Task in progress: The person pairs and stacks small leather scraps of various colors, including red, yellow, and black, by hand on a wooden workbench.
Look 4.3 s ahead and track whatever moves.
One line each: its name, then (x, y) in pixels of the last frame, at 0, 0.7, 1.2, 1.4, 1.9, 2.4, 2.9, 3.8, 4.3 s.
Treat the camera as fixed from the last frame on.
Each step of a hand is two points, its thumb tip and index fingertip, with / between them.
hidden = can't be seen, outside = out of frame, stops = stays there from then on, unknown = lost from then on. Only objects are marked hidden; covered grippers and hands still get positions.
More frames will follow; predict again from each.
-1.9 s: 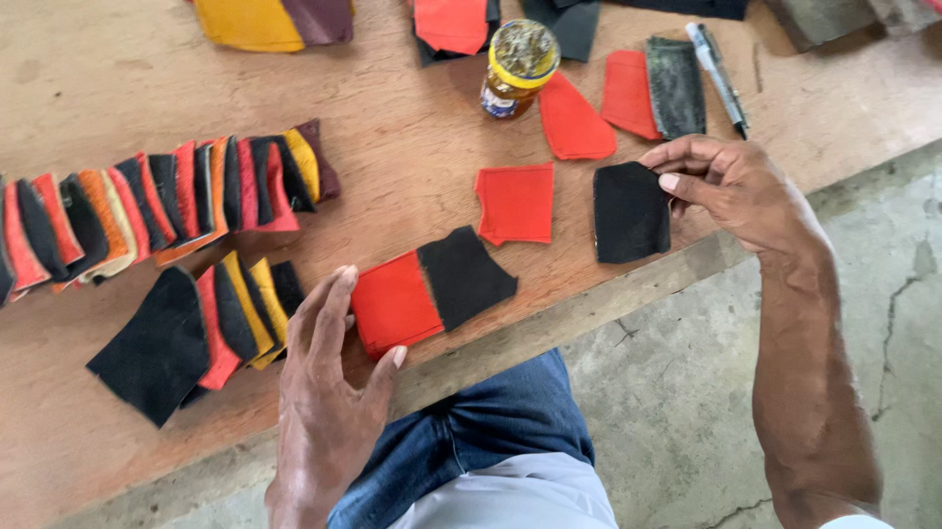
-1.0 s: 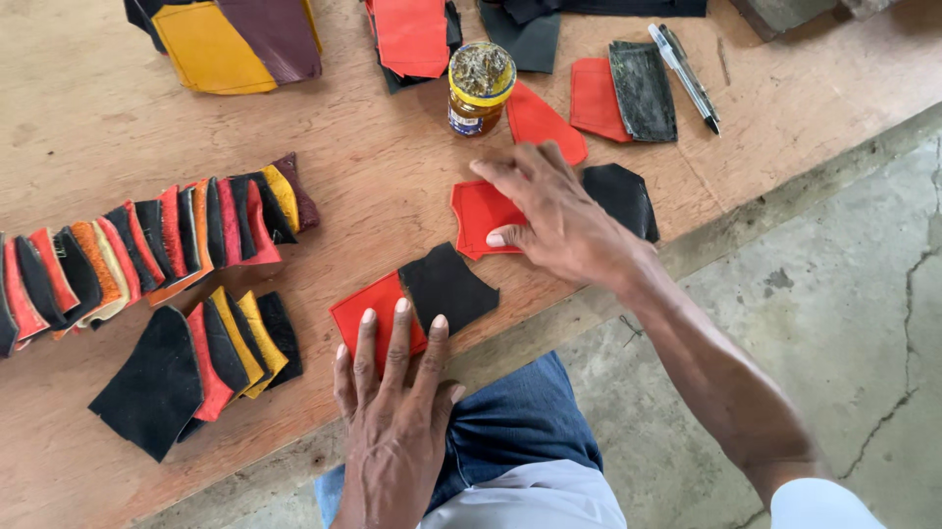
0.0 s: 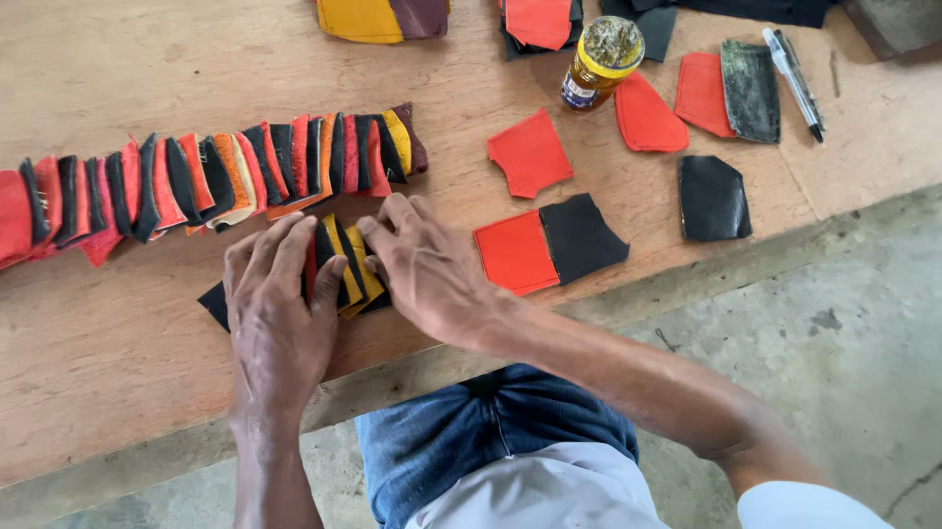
yellow leather piece: (364, 267) (351, 288) (357, 298) (362, 289) (346, 307) (347, 319) (377, 289) (351, 277) (349, 276)
black squarish leather piece: hidden hidden hidden (338, 303) (375, 278) (380, 320) (512, 252) (435, 246) (432, 245)
left hand: (340, 257)/(305, 215) (326, 263)/(291, 251) (333, 268)/(294, 251) (328, 278)/(289, 267) (236, 265)/(193, 254) (302, 360)/(262, 271) (369, 308)/(330, 249) (316, 275)/(356, 244) (277, 263)/(354, 240)
right hand: (375, 256)/(363, 214) (337, 270)/(332, 230) (351, 269)/(344, 259) (362, 267)/(357, 257) (395, 344)/(362, 315) (404, 298)/(356, 292) (516, 224)/(509, 175) (538, 149)/(448, 188) (518, 154)/(435, 192)

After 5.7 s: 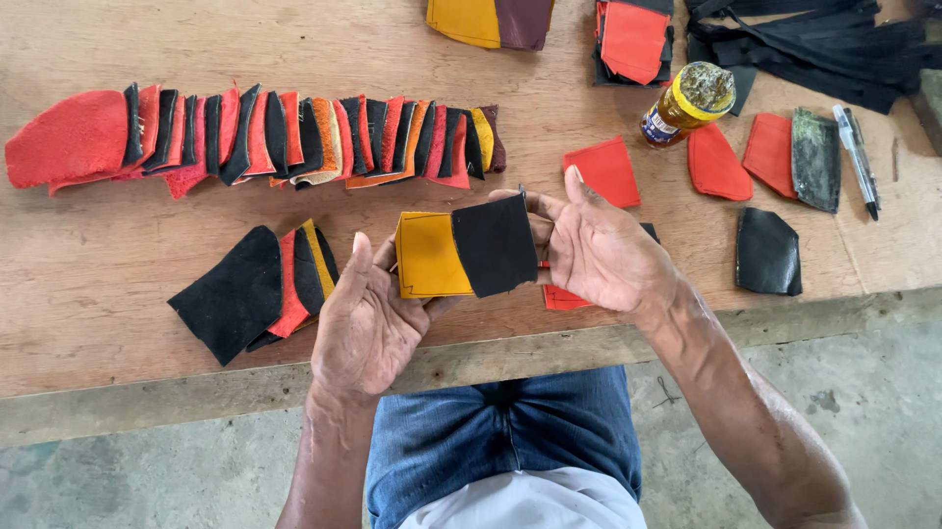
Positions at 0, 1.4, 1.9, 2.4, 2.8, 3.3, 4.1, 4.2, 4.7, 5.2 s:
yellow leather piece: (430, 256) (467, 247) (472, 237) (552, 242) (505, 248) (529, 222) (426, 255) (422, 256) (425, 256) (526, 272)
black squarish leather piece: (495, 245) (544, 250) (550, 234) (643, 241) (655, 240) (650, 244) (548, 268) (541, 264) (548, 258) (548, 258)
left hand: (351, 237)/(424, 221) (505, 267)/(478, 218) (513, 256)/(481, 206) (582, 246)/(574, 215) (529, 240)/(522, 216) (559, 243)/(539, 197) (425, 240)/(440, 226) (413, 244)/(433, 232) (388, 237)/(431, 228) (535, 301)/(527, 232)
right hand: (577, 165)/(494, 198) (765, 241)/(758, 232) (752, 245)/(749, 236) (653, 252)/(656, 217) (674, 248)/(667, 224) (671, 252)/(667, 233) (576, 267)/(575, 252) (567, 260)/(566, 247) (606, 230)/(613, 223) (634, 285)/(675, 249)

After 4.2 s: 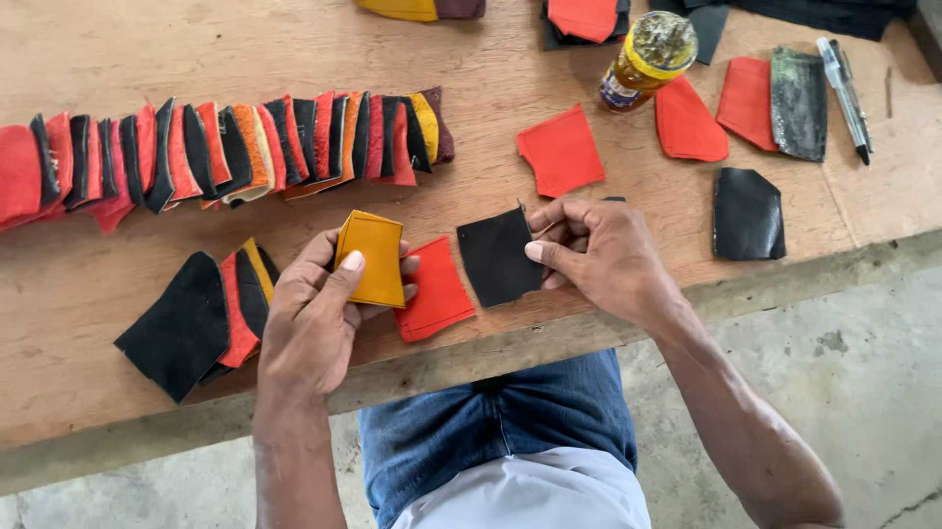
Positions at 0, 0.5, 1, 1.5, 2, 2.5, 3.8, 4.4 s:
black notched leather piece: (614, 201) (614, 201) (604, 236) (655, 251) stops
yellow leather piece: (372, 259) (375, 258) (491, 264) (596, 248) (580, 260) stops
black squarish leather piece: (499, 257) (504, 252) (504, 252) (504, 252) (504, 252) (504, 252) (488, 258) (493, 275)
left hand: (354, 251)/(378, 234) (325, 247)/(376, 229) (494, 299)/(479, 224) (577, 267)/(590, 195) (435, 221)/(435, 194) (315, 267)/(301, 253) (434, 344)/(354, 238) (432, 346)/(342, 241)
right hand: (531, 247)/(531, 231) (568, 212)/(576, 203) (606, 267)/(649, 222) (686, 240)/(688, 208) (684, 239)/(693, 198) (680, 235)/(688, 195) (530, 320)/(498, 214) (529, 323)/(503, 211)

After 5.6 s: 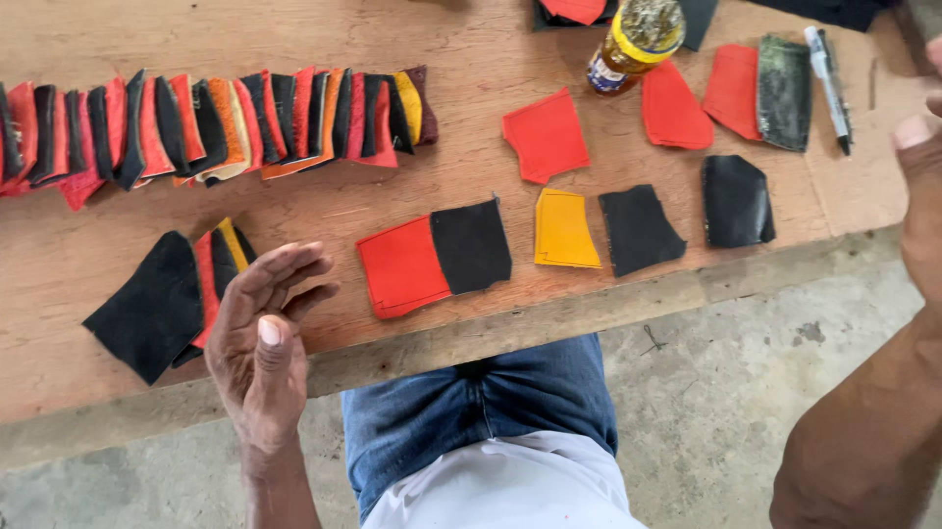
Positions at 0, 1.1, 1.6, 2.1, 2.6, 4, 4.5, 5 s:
long glossy dark template piece: (784, 93) (737, 77) (432, 253) (439, 263) (438, 263) (422, 261) (572, 84) (520, 141)
left hand: (269, 325)/(278, 255) (317, 303)/(310, 271) (324, 297)/(314, 268) (311, 291)/(291, 256) (372, 305)/(343, 261) (363, 293)/(342, 251) (324, 287)/(321, 258) (442, 292)/(373, 223)
right hand: (902, 127)/(923, 75) (797, 118)/(798, 96) (477, 232)/(463, 212) (482, 240)/(468, 219) (476, 240)/(461, 218) (465, 282)/(444, 220) (655, 87)/(662, 40) (539, 127)/(536, 98)

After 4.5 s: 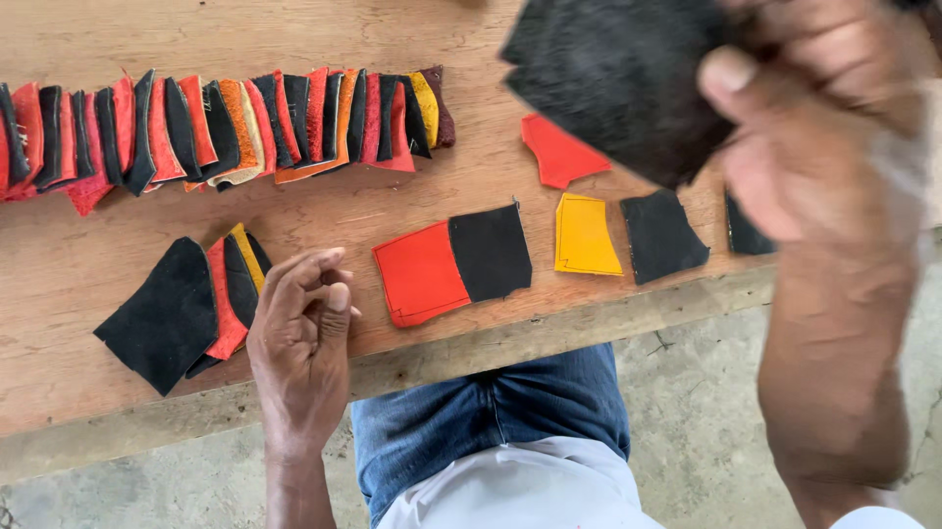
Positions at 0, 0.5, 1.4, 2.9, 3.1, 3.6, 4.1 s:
red rectangular leather piece: (421, 273) (439, 272) (431, 277) (427, 343) stops
black squarish leather piece: (490, 253) (490, 253) (497, 258) (504, 289) stops
long glossy dark template piece: (618, 81) (546, 139) (510, 64) stops
left hand: (344, 285)/(341, 255) (463, 292)/(393, 221) (454, 295)/(418, 234) (432, 284)/(449, 270) stops
right hand: (706, 85)/(715, 36) (565, 124)/(562, 95) (495, 270)/(506, 216) (482, 270)/(476, 236) stops

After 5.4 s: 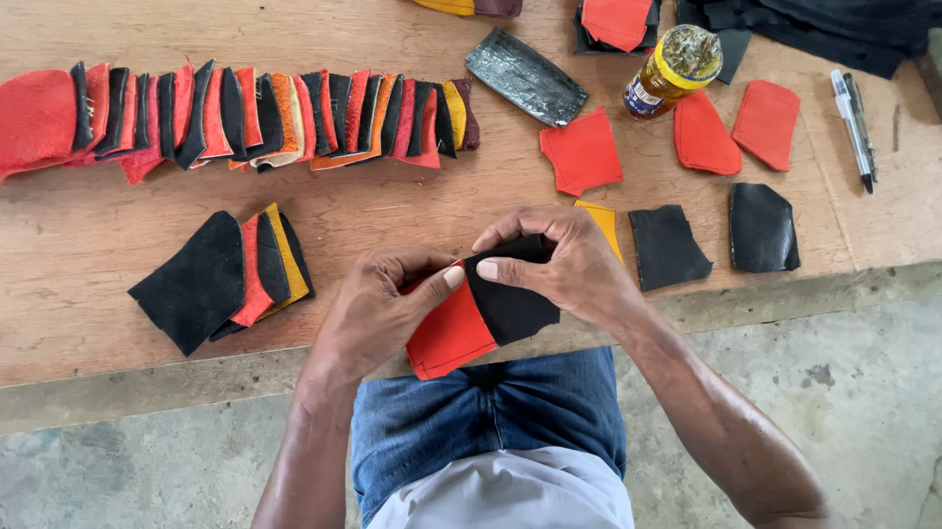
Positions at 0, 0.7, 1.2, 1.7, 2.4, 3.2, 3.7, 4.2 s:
red rectangular leather piece: (449, 325) (453, 318) (454, 324) (462, 330) (542, 252) (548, 248) (555, 259) (564, 253)
black squarish leather piece: (512, 292) (523, 297) (523, 299) (526, 299) (462, 219) (467, 226) (472, 256) (484, 256)
left hand: (460, 276)/(464, 276) (475, 291)/(475, 263) (474, 286)/(477, 272) (481, 288)/(480, 281) (490, 270)/(483, 232) (508, 252)/(485, 213) (503, 265)/(493, 225) (521, 254)/(500, 208)
right hand: (484, 271)/(484, 254) (497, 279)/(492, 253) (494, 287)/(497, 252) (495, 287)/(502, 256) (534, 261)/(527, 233) (531, 244)/(529, 222) (533, 260)/(539, 242) (534, 237)/(540, 211)

